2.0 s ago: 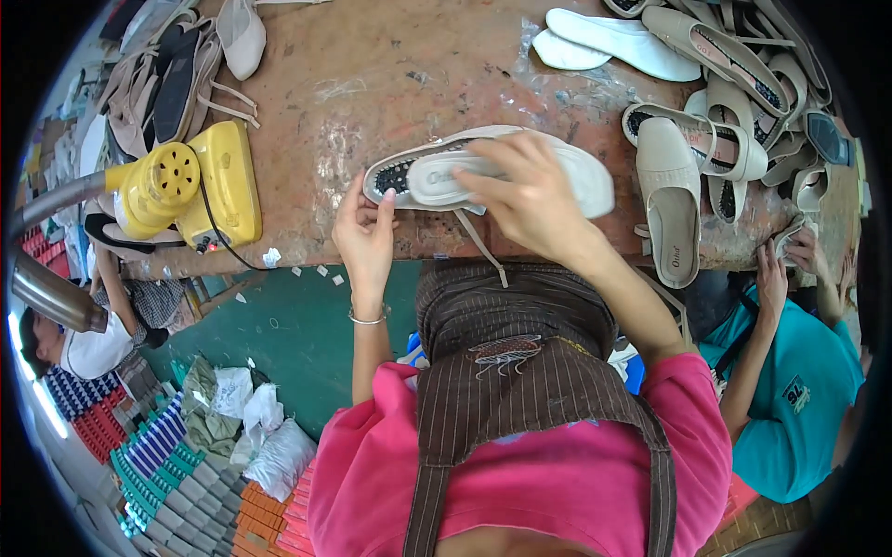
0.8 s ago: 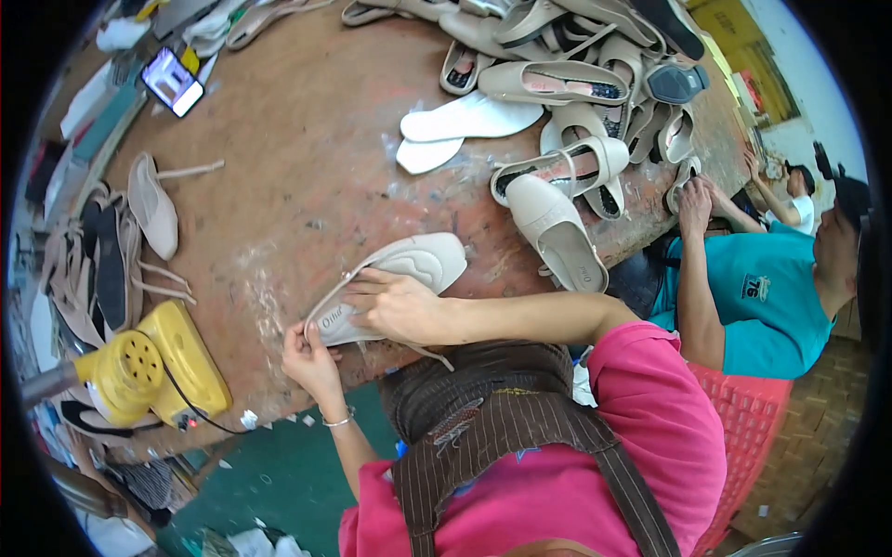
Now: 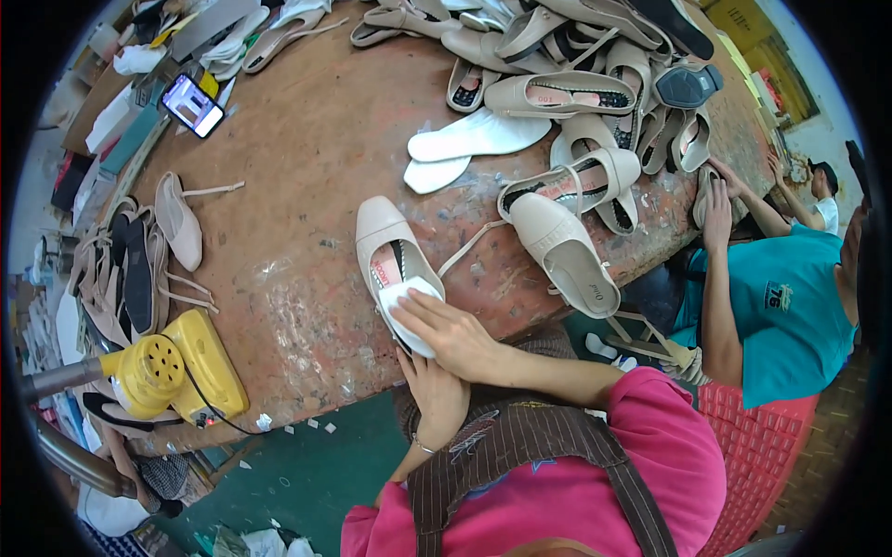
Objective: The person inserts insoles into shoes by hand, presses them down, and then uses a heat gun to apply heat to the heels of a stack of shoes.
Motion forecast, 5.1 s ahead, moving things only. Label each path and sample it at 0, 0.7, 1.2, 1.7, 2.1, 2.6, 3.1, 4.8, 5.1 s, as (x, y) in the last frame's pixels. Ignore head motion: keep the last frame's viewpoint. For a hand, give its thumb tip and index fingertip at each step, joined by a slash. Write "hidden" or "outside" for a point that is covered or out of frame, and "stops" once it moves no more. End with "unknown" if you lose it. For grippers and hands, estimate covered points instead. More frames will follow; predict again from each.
beige strapped flat shoe: (397, 272) (398, 253) (397, 257) (390, 259) (386, 277) (290, 318) (282, 329) stops
beige insole with white underside: (414, 315) (399, 274) (396, 269) (394, 265) (393, 296) (295, 332) (289, 337) stops
beige strapped flat shoe: (563, 253) (563, 253) (563, 253) (538, 266) (520, 275) (500, 286) (333, 262) stops
beige strapped flat shoe: hidden hidden (583, 236) (583, 236) (517, 231) (511, 241) (307, 275) (300, 268) (300, 268)
beige flat shoe with patterned footbed: hidden hidden hidden hidden hidden hidden hidden (411, 325) (372, 389)
left hand: (461, 366)/(442, 333) (465, 355)/(439, 328) (461, 354)/(439, 327) (459, 350)/(431, 321) (382, 310)/(361, 299) (352, 351)/(305, 323) (330, 305)/(291, 280) (432, 365)/(389, 285) (303, 411)/(388, 326)
right hand: (423, 338)/(397, 311) (398, 287)/(389, 260) (383, 282)/(377, 248) (383, 300)/(375, 279) (568, 264)/(582, 234) (556, 270)/(550, 257) (617, 92)/(618, 64) (477, 358)/(475, 350) (540, 258)/(533, 246)

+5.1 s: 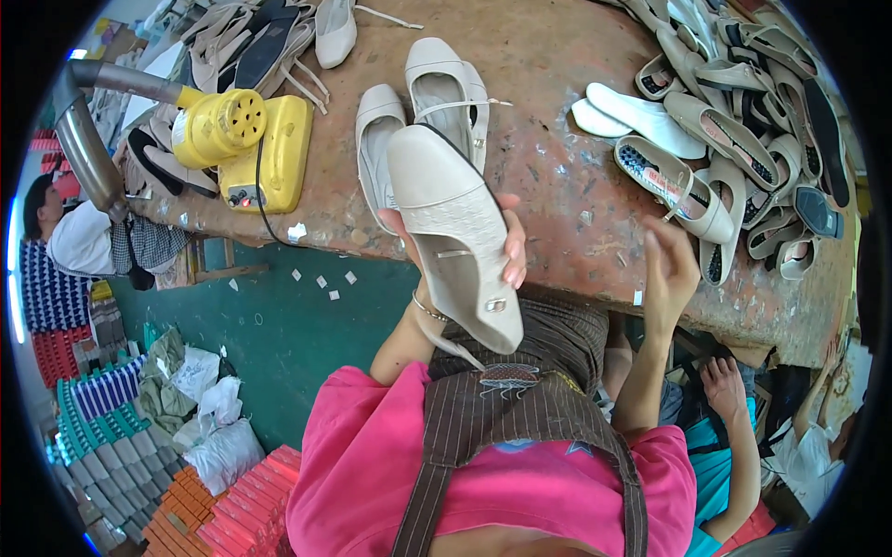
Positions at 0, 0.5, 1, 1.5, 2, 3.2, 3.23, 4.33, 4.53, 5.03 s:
beige flat shoe with patterned footbed: (453, 237) (473, 242) (539, 265) (563, 217) (552, 217) (555, 214) (556, 214) (546, 235) (536, 243) (481, 235)
beige flat shoe with patterned footbed: (673, 188) (666, 185) (537, 70) (535, 73) (535, 73) (535, 73) (535, 73) (535, 73) hidden hidden
beige insole with white underside: hidden hidden hidden hidden hidden (717, 52) (718, 57) (669, 279) (650, 262) (537, 243)
left hand: (364, 220)/(512, 188) (428, 189)/(517, 216) (557, 217)/(553, 231) (568, 206)/(557, 176) (518, 266)/(529, 239) (507, 251)/(516, 241) (508, 250)/(517, 240) (478, 252)/(474, 225) (462, 254)/(461, 229) (451, 264)/(427, 229)
right hand: (648, 241)/(650, 227) (680, 215)/(674, 201) (615, 98)/(609, 73) (671, 189)/(684, 190) (684, 122)/(683, 116) (698, 71)/(691, 40) (712, 79)/(703, 43) (703, 290)/(669, 273) (664, 244)/(639, 220) (518, 263)/(504, 241)

